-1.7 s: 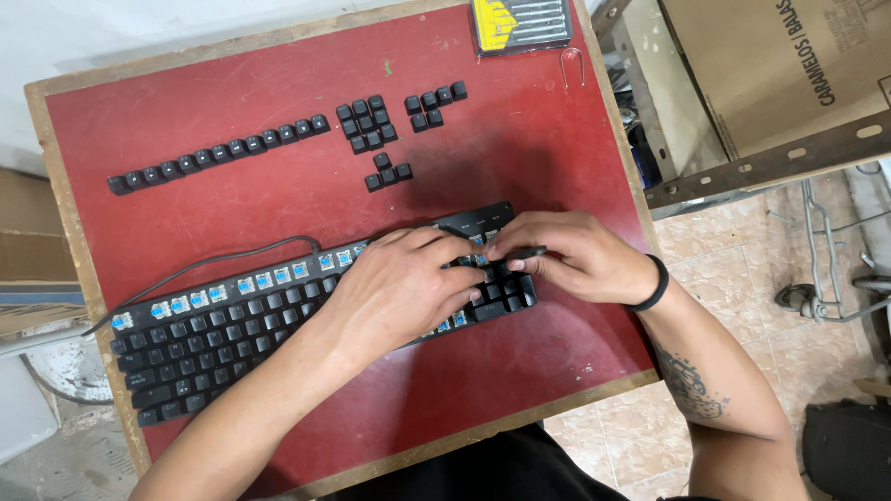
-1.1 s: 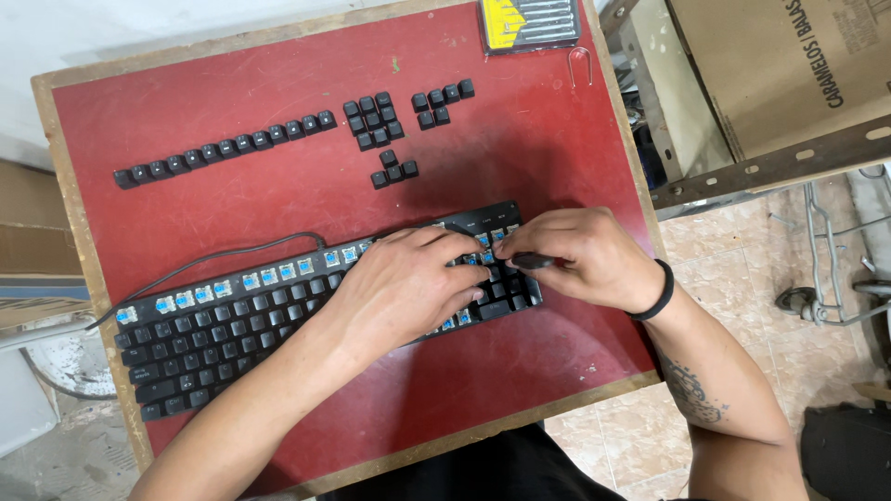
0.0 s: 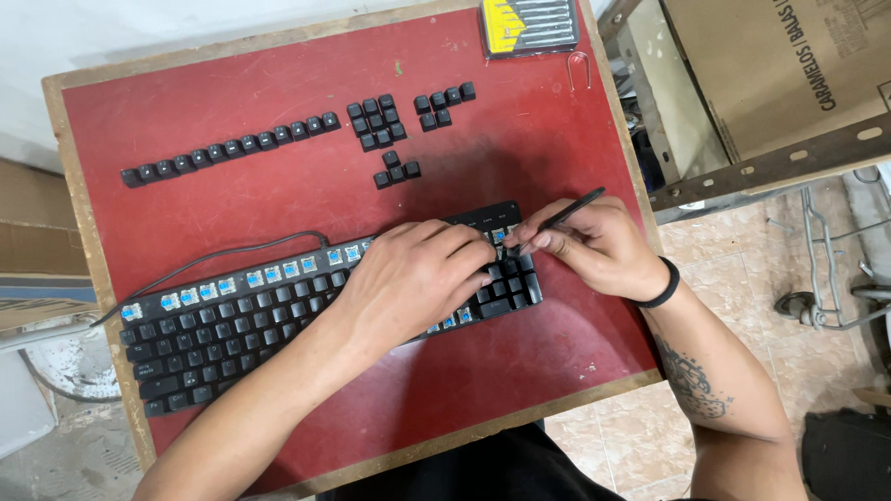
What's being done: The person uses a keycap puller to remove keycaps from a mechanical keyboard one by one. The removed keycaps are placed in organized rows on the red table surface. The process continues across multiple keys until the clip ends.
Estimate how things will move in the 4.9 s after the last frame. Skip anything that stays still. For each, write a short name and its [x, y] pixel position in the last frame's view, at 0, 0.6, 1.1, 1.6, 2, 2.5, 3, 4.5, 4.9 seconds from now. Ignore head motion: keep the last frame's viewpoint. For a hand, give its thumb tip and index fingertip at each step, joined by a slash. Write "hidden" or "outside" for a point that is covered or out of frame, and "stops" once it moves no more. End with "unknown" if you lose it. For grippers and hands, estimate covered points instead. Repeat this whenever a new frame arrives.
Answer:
black-handled wire keycap puller: [560, 216] [555, 209] [569, 202] [561, 226] [551, 166] [469, 103] [475, 90] [557, 244] [529, 262]
black keycap: [511, 252] [508, 261] [509, 260] [510, 260] [512, 173] [463, 120] [461, 110] stops
left hand: [483, 278]/[486, 256] [495, 267]/[500, 252] [493, 266]/[488, 265] [501, 271]/[497, 270] [480, 263]/[470, 259] [481, 271]/[466, 264] [481, 272]/[467, 264] [453, 285]/[455, 272] [447, 283]/[452, 273]
right hand: [532, 236]/[519, 236] [531, 230]/[517, 234] [542, 225]/[530, 232] [515, 273]/[509, 257] [521, 189]/[518, 162] [477, 130]/[489, 117] [475, 125]/[492, 104] [525, 254]/[515, 248] [503, 271]/[496, 264]

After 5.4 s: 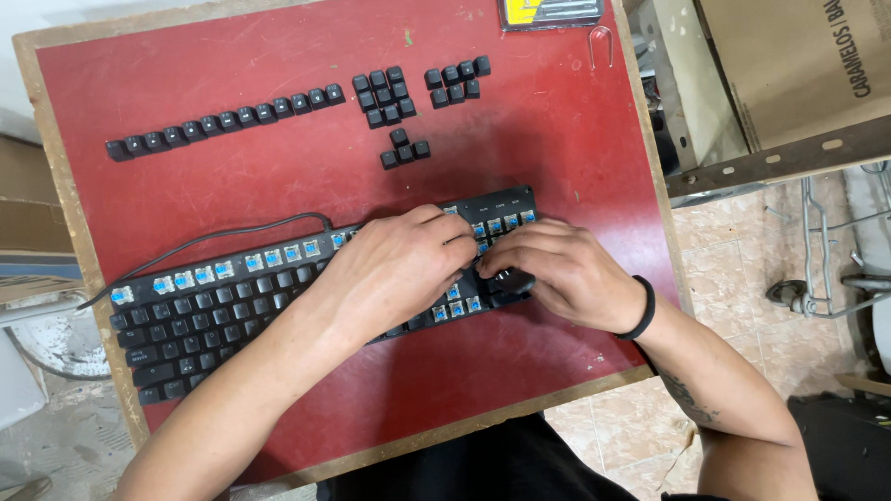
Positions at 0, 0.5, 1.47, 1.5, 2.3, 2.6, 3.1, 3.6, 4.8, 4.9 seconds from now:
black-handled wire keycap puller: [512, 283] [550, 253] [589, 183] [592, 183] [557, 154] [467, 108] [448, 100] [451, 69] [523, 256] [529, 260]
black keycap: [491, 265] [491, 264] [509, 262] [509, 262] [511, 186] [459, 138] [447, 127] [442, 113] stops
left hand: [451, 273]/[463, 255] [449, 272]/[463, 254] [511, 260]/[488, 272] [512, 257]/[486, 272] [480, 239]/[463, 234] [471, 272]/[473, 246] [470, 274]/[472, 246] [468, 274]/[472, 247] [455, 253]/[460, 247] [455, 253]/[459, 246]
right hand: [502, 273]/[485, 271] [520, 256]/[506, 259] [564, 219]/[550, 219] [566, 218]/[555, 218] [515, 193]/[528, 167] [474, 146]/[492, 128] [458, 137]/[475, 118] [457, 122]/[481, 96] [512, 262]/[505, 253] [518, 260]/[504, 258]

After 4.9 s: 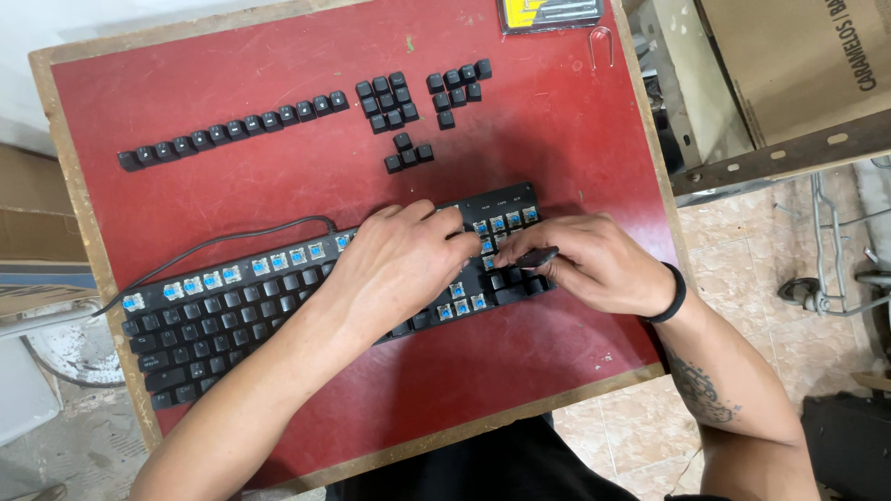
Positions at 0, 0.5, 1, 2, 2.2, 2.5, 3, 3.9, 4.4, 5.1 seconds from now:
black-handled wire keycap puller: [533, 259] [537, 246] [539, 259] [571, 191] [575, 188] [602, 180] [544, 252] [485, 100] [477, 78] [581, 197]
black keycap: [511, 258] [511, 258] [511, 261] [510, 268] [512, 272] [515, 278] [521, 288] [469, 121] [463, 109] [466, 113]
left hand: [460, 254]/[464, 247] [459, 252]/[466, 246] [456, 255]/[466, 245] [509, 266]/[507, 252] [512, 259]/[499, 263] [514, 268]/[501, 273] [508, 261]/[504, 269] [491, 259]/[485, 245] stops
right hand: [523, 259]/[509, 258] [523, 257]/[513, 246] [527, 255]/[513, 254] [552, 224]/[543, 208] [555, 223]/[547, 206] [585, 204]/[580, 194] [513, 272]/[520, 242] [492, 133]/[500, 105] [479, 123]/[502, 97] [564, 216]/[554, 203]

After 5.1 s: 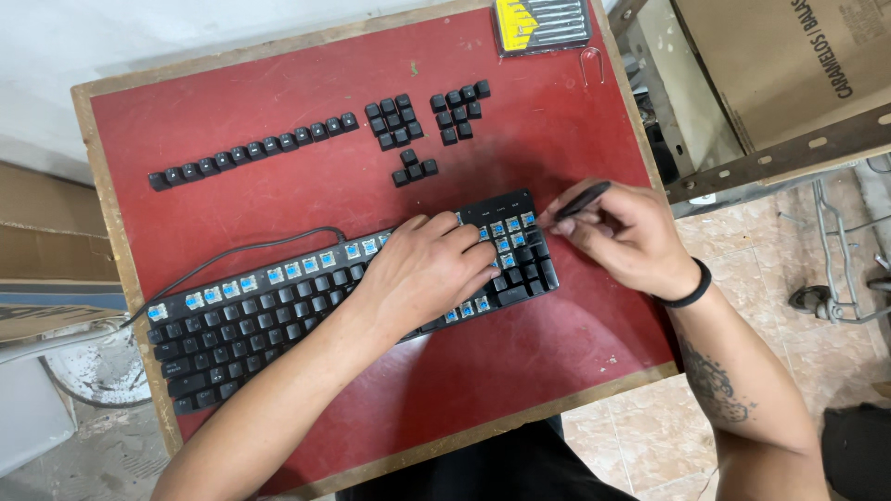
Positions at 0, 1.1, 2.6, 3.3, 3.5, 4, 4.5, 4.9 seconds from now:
black-handled wire keycap puller: [575, 205] [602, 210] [571, 241] [592, 237] [570, 250] [542, 269] [535, 261] [515, 259]
black keycap: [525, 255] [538, 241] [513, 263] hidden hidden hidden hidden hidden
left hand: [492, 268]/[483, 256] [493, 268]/[483, 255] [510, 273]/[495, 257] [505, 268]/[490, 261] [504, 255]/[511, 232] [506, 256]/[513, 230] [483, 251]/[491, 224] [478, 255]/[491, 227]
right hand: [559, 223]/[550, 211] [583, 222]/[574, 213] [525, 286]/[528, 246] [532, 262]/[528, 251] [533, 244]/[519, 237] [521, 253]/[521, 244] [546, 260]/[542, 248] [532, 260]/[541, 253]

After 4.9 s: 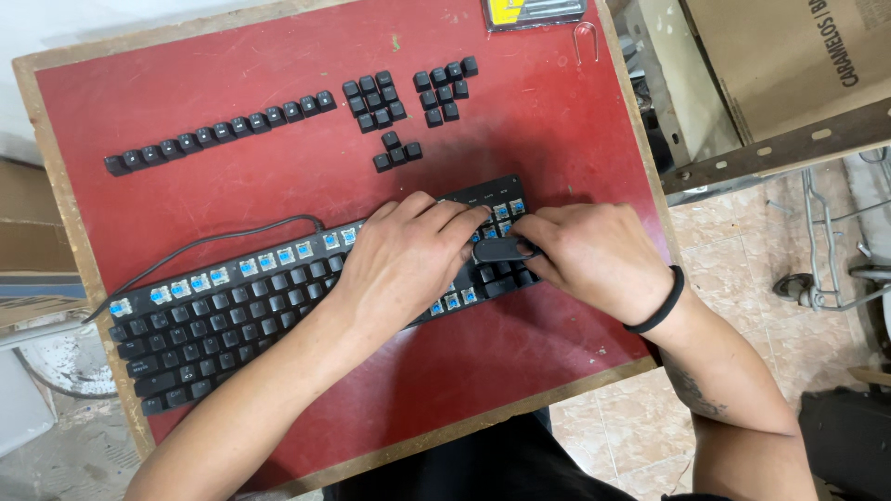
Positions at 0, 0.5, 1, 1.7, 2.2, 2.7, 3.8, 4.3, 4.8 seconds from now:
black-handled wire keycap puller: [505, 249] [508, 250] [512, 239] [511, 264] [531, 241] [510, 122] [499, 74] [498, 76] [534, 102]
black keycap: hidden hidden hidden hidden [502, 247] [495, 132] [466, 102] stops
left hand: [468, 245]/[481, 216] [467, 248]/[481, 216] [473, 249]/[481, 217] [500, 272]/[502, 237] [487, 256]/[492, 236] [479, 248]/[477, 237] [478, 252]/[480, 234] [480, 247]/[474, 239] [481, 243]/[477, 237]
right hand: [523, 250]/[533, 244] [529, 251]/[533, 240] [526, 245]/[533, 234] [493, 276]/[504, 191] [509, 253]/[507, 226] [502, 143]/[497, 115] [485, 113]/[507, 80] [479, 96]/[513, 82] [560, 107]/[535, 98]

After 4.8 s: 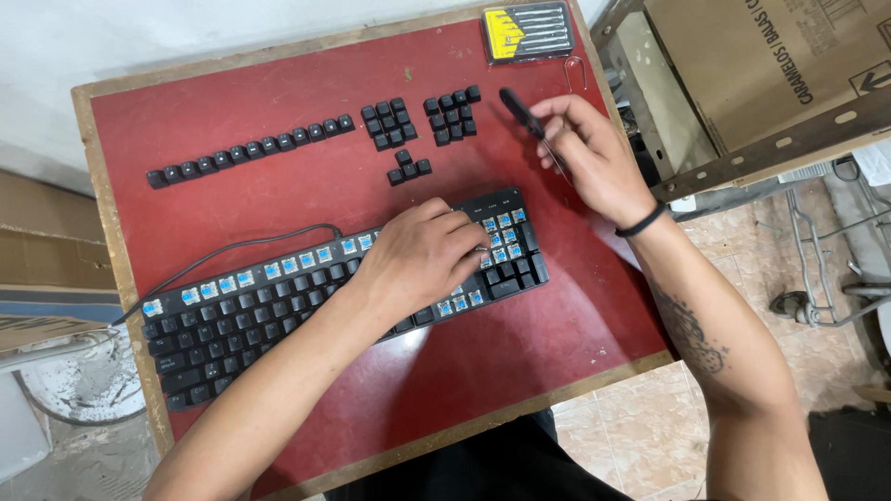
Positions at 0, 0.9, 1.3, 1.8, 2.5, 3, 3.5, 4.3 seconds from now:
black-handled wire keycap puller: [530, 122] [520, 262] [520, 278] [513, 286] [514, 295] [533, 254] [554, 196] [557, 208]
black keycap: [491, 276] [491, 276] [491, 276] hidden hidden [494, 272] [495, 248] [485, 239]
left hand: [485, 249]/[481, 244] [475, 253]/[471, 245] [474, 252]/[472, 243] [473, 253]/[472, 243] [473, 254]/[471, 243] [473, 253]/[470, 243] [491, 260]/[489, 230] [482, 236]/[483, 224]
right hand: [554, 126]/[532, 119] [512, 271]/[502, 260] [508, 281]/[520, 280] [506, 289]/[500, 279] [497, 298]/[488, 291] [516, 262]/[502, 265] [527, 223]/[518, 218] [524, 218]/[516, 203]

